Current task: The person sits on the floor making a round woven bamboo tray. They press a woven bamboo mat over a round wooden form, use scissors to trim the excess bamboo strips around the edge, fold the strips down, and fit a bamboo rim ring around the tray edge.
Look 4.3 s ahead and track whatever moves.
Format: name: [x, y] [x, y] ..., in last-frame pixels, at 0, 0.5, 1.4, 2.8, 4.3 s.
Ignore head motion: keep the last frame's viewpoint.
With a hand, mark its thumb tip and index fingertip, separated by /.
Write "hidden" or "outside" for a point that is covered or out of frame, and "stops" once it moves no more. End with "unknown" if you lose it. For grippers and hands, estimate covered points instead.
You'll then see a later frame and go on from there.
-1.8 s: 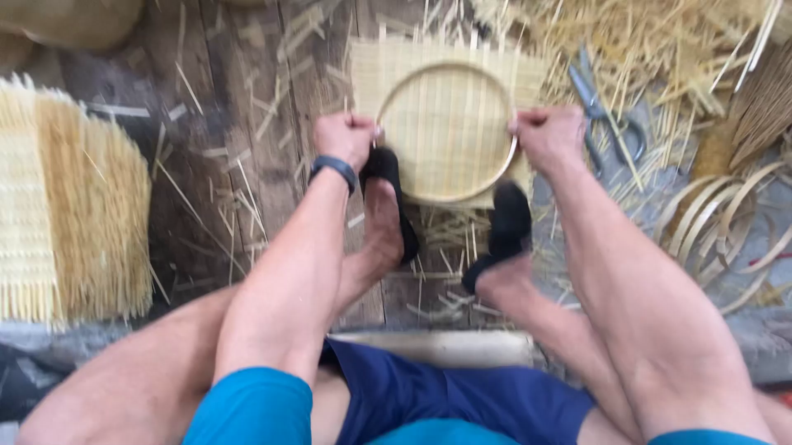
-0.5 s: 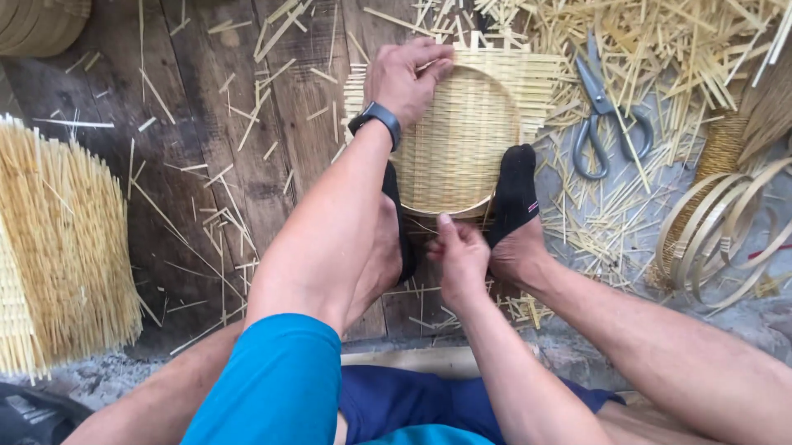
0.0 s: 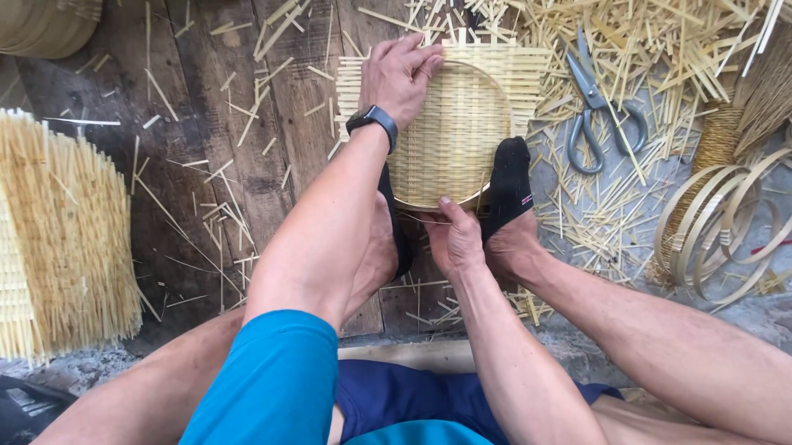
large metal scissors: [596, 104] [596, 104] [596, 104] hidden [530, 136]
woven bamboo mat: [443, 131] [448, 130] [448, 120] [426, 158] [427, 124]
bamboo rim ring: [443, 135] [448, 133] [444, 125] [426, 158] [423, 125]
left hand: [441, 62]/[440, 52] [443, 63]/[441, 53] [427, 42]/[431, 48] [404, 78]/[391, 80] [468, 151]/[430, 97]
right hand: [443, 200]/[442, 185] [437, 202]/[439, 197] [401, 199]/[397, 147] [499, 48]/[503, 57] [520, 163]/[556, 138]

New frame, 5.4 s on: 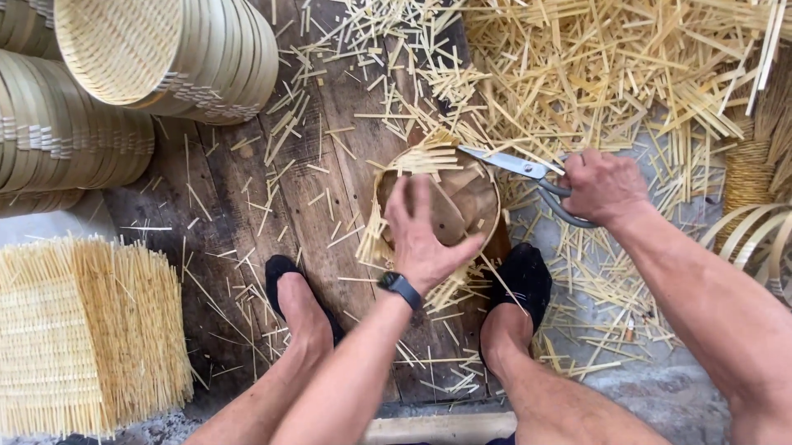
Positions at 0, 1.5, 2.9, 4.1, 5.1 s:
large metal scissors: [537, 172] [524, 168] [505, 167] [578, 143] [571, 143]
round wooden form: [439, 208] [440, 210] [442, 214] [443, 217] [459, 231]
woven bamboo mat: [436, 208] [436, 210] [442, 214] [443, 217] [458, 231]
bamboo rim ring: [438, 209] [440, 213] [442, 215] [443, 217] [458, 231]
left hand: [476, 248]/[439, 179] [436, 243]/[445, 174] [464, 236]/[437, 175] [464, 227]/[437, 182] [402, 202]/[395, 204]
right hand: [559, 182]/[580, 179] [555, 180]/[577, 171] [529, 180]/[554, 167] [558, 183]/[605, 169] [507, 236]/[514, 226]

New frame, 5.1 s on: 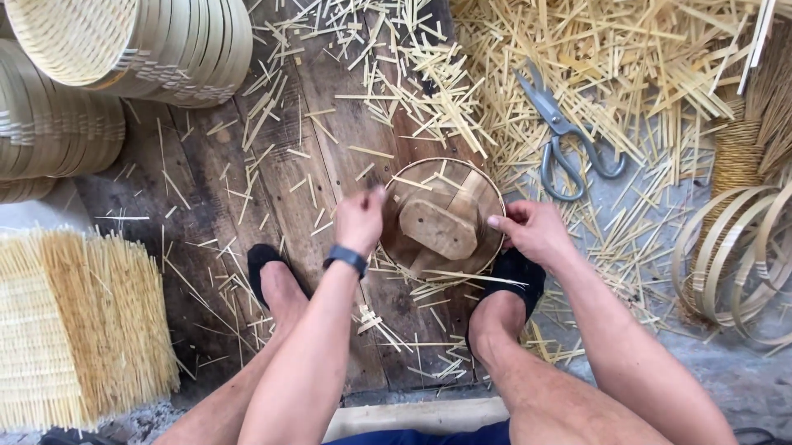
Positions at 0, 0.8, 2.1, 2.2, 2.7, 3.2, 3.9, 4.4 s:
round wooden form: [442, 218] [441, 209] [555, 179] [590, 169] [573, 186] [571, 192] [443, 211] [428, 173]
woven bamboo mat: [442, 218] [441, 210] [401, 193] [405, 186] [414, 193] [21, 6] [46, 53] [46, 53]
bamboo rim ring: [442, 218] [441, 210] [401, 193] [405, 186] [414, 193] [25, 9] [49, 54] [49, 54]
woven bamboo mat: [35, 334] [35, 334] [35, 334] [35, 334] [35, 334] [35, 334] [35, 334] [13, 355]
left hand: [383, 189]/[378, 191] [420, 253]/[423, 249] [328, 200]/[341, 199] [343, 213]/[352, 212] [372, 253]/[392, 238] [85, 82]/[110, 70] [391, 206]/[395, 198] [101, 322]/[73, 335]
right hand: [490, 221]/[499, 211] [491, 232]/[487, 233] [589, 212]/[571, 180] [622, 198]/[608, 169] [603, 207]/[601, 187] [604, 212]/[605, 190] [513, 180]/[473, 186] [488, 185]/[483, 196]

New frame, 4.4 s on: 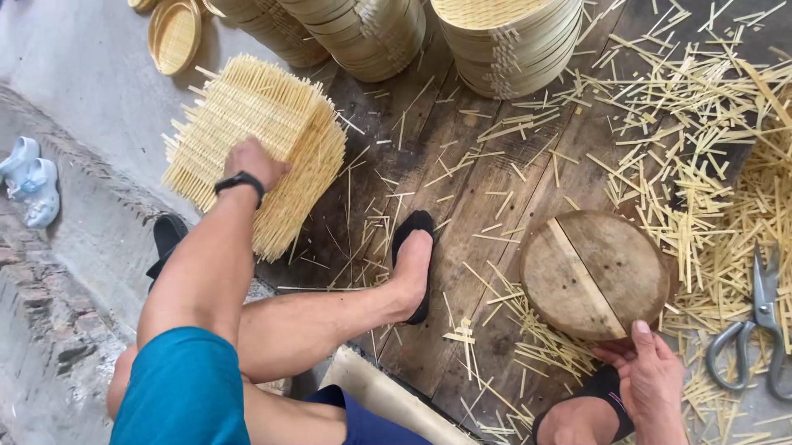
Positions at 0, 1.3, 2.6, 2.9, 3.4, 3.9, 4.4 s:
woven bamboo mat: [241, 138] [71, 72] [639, 286] stops
left hand: [286, 166]/[258, 156] [67, 97]/[70, 83] [540, 249]/[507, 199] [542, 213]/[525, 169] outside outside/[752, 403] [656, 237]/[688, 271]
right hand: [642, 325]/[623, 327] [658, 319]/[646, 317] outside outside outside [744, 416]/[781, 406] outside

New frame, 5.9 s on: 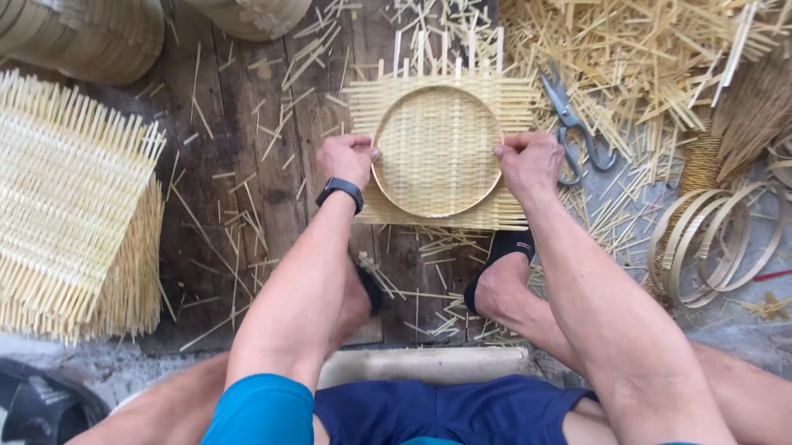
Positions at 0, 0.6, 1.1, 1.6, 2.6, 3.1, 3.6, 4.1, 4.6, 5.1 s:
large metal scissors: [568, 119] [568, 119] [568, 119] [568, 119] [568, 119] [568, 119] [537, 123] [533, 155] [528, 140] [528, 140]
round wooden form: hidden hidden hidden hidden hidden [461, 83] [422, 126] [431, 121] [449, 137] [439, 136]
woven bamboo mat: [442, 148] [442, 148] [443, 129] [453, 133] [443, 137] [485, 35] [455, 103] [467, 89] [463, 126] [448, 125]
bamboo rim ring: [437, 151] [441, 148] [442, 150] [451, 165] [439, 155] [460, 71] [422, 126] [431, 121] [449, 138] [438, 138]
left hand: [375, 150]/[368, 144] [379, 153]/[375, 147] [392, 121]/[379, 108] [439, 93]/[439, 90] [438, 79]/[426, 101] [449, 79]/[439, 48] [419, 152]/[434, 98] [456, 145]/[443, 96] [470, 178]/[463, 124] [459, 170]/[459, 119]
right hand: [500, 147]/[508, 141] [503, 152]/[511, 146] [438, 175]/[467, 108] [405, 215]/[414, 161] [467, 91]/[463, 96] [667, 57]/[666, 66] [546, 165]/[566, 146] [531, 181]/[544, 162] [503, 140]/[495, 138] [468, 140]/[479, 147]

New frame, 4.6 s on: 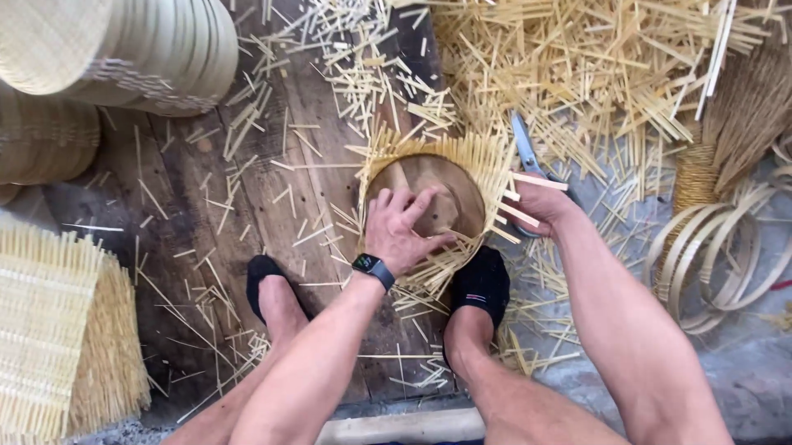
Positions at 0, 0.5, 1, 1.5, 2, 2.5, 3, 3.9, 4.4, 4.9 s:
large metal scissors: [530, 167] [530, 167] [530, 167] [543, 186] [468, 227] [503, 195] [490, 171] [489, 167] [491, 175] [501, 181]
round wooden form: [424, 206] [413, 207] [422, 230] [403, 207] [400, 208] [409, 212] [417, 213] [415, 206] [419, 214] [407, 210]
woven bamboo mat: [429, 204] [415, 205] [424, 228] [408, 208] [403, 209] [415, 213] [417, 215] [407, 208] [413, 213] [401, 209]
bamboo rim ring: [424, 208] [413, 209] [423, 233] [404, 209] [400, 210] [410, 214] [417, 215] [415, 209] [419, 215] [407, 211]
left hand: [455, 246]/[437, 190] [443, 236]/[430, 188] [432, 256]/[439, 210] [405, 238]/[407, 172] [413, 221]/[406, 166] [422, 228]/[418, 178] [423, 236]/[424, 177] [448, 231]/[416, 180] [454, 224]/[378, 179] [442, 223]/[368, 177]
right hand: [498, 180]/[491, 178] [457, 189]/[473, 191] [494, 201]/[506, 185] [546, 232]/[553, 212] [447, 240]/[458, 265] [499, 217]/[535, 200] [509, 185]/[533, 174] [499, 188]/[538, 165] [526, 185]/[538, 181] [510, 209]/[540, 191]

